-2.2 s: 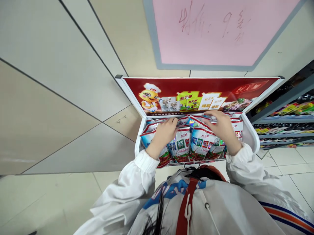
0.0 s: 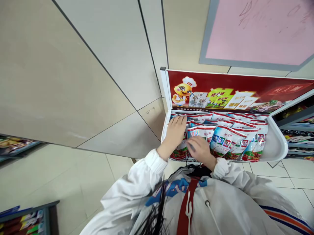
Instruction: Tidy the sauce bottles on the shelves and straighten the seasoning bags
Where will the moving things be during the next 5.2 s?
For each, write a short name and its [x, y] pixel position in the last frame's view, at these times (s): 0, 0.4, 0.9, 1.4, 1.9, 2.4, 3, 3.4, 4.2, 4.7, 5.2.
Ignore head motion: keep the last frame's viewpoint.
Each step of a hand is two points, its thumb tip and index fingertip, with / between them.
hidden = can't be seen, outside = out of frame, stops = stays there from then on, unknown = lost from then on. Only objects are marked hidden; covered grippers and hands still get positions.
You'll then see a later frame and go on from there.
white, blue and red seasoning bag: [181, 145] [180, 144] [182, 142] [184, 143] [180, 136] [181, 138] [182, 141] [182, 141] [182, 141] [182, 139] [179, 136]
left hand: [181, 127]/[186, 118] [179, 131]/[184, 131] [183, 125]/[188, 126] [183, 132]/[190, 126] [183, 159]/[189, 149] [193, 158]/[197, 150] [229, 147]/[212, 137] [224, 142]/[213, 139] [212, 155]/[209, 153] [191, 154]/[184, 144] [188, 154]/[182, 145]
right hand: [188, 143]/[185, 141] [186, 146]/[188, 135] [182, 148]/[187, 144] [187, 147]/[192, 146] [185, 164]/[183, 149] [246, 155]/[261, 150] [248, 153]/[262, 143] [247, 151]/[257, 144] [241, 158]/[239, 152] [212, 151]/[230, 138] [214, 151]/[227, 137]

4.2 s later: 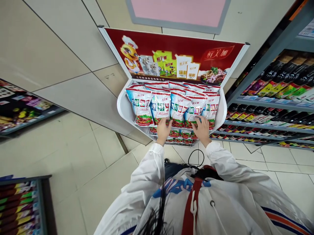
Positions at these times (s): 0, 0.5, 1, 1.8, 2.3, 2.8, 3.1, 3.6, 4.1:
left hand: [170, 120]/[169, 120] [150, 119]/[144, 109] [150, 120]/[147, 113] [149, 146]/[144, 141] [161, 141]/[159, 135] [163, 136]/[163, 131] [163, 137]/[164, 131] [163, 138]/[164, 132] [162, 128]/[159, 125]
right hand: [193, 123]/[193, 118] [170, 117]/[182, 102] [171, 117]/[180, 102] [187, 155]/[187, 160] [179, 142]/[183, 136] [179, 135]/[187, 133] [180, 134]/[187, 132] [161, 131]/[165, 125] [170, 134]/[177, 130]

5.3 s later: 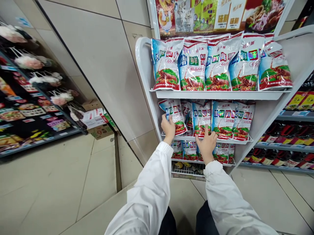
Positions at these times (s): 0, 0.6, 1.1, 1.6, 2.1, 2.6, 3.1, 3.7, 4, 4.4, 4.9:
white, blue and red seasoning bag: [202, 119] [198, 118] [198, 118] [189, 119] [188, 119] [187, 119] [187, 119] [181, 118] [184, 119] [186, 117] [190, 119]
white, blue and red seasoning bag: [224, 119] [224, 119] [224, 119] [224, 119] [224, 119] [222, 118] [225, 117] [215, 118] stops
left hand: [171, 116]/[169, 114] [182, 128]/[173, 118] [176, 128]/[170, 119] [176, 128]/[170, 120] [177, 128]/[170, 120] [177, 128]/[170, 120] [177, 128]/[170, 120] [178, 128]/[174, 119] [190, 129]/[181, 119] [189, 126]/[178, 112] [189, 129]/[186, 119]
right hand: [197, 134]/[207, 126] [193, 131]/[207, 123] [192, 128]/[203, 122] [186, 122]/[192, 118] [190, 116]/[189, 115] [209, 119]/[224, 114] [215, 124]/[232, 120] [183, 116]/[188, 116] [192, 112]/[192, 116] [199, 112]/[199, 110] [200, 111]/[200, 109]

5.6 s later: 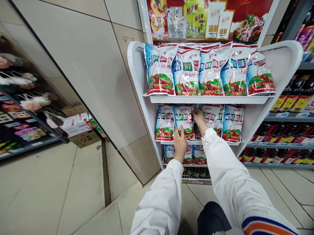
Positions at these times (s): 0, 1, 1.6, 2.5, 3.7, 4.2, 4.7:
white, blue and red seasoning bag: [210, 119] [209, 122] [206, 124] [205, 124] [204, 128] [204, 127] [203, 124]
white, blue and red seasoning bag: [233, 123] [233, 123] [233, 123] hidden [229, 121] [225, 120] [224, 120]
left hand: [181, 137]/[182, 126] [182, 137]/[182, 126] [182, 137]/[182, 127] [205, 133]/[196, 123] [205, 134]/[197, 129] [205, 133]/[197, 127] [204, 131]/[189, 121]
right hand: [192, 109]/[192, 111] [203, 127]/[213, 126] [205, 134]/[205, 125] unknown

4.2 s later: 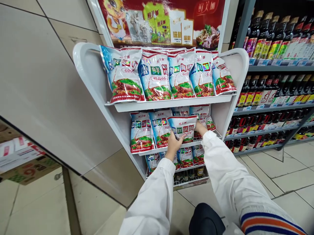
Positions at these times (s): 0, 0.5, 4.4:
white, blue and red seasoning bag: [183, 129] [181, 126] [179, 123]
white, blue and red seasoning bag: [201, 119] [201, 119] [211, 119]
left hand: [185, 134]/[177, 129] [184, 133]/[168, 124] unknown
right hand: [183, 121]/[184, 118] [187, 124]/[187, 123] [202, 128]/[210, 116]

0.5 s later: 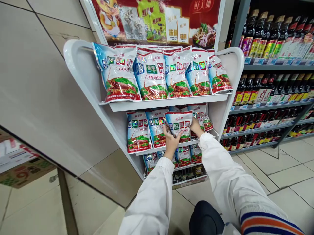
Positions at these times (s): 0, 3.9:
white, blue and red seasoning bag: [198, 118] [208, 119]
right hand: [185, 124]/[185, 122] [200, 127]/[207, 115]

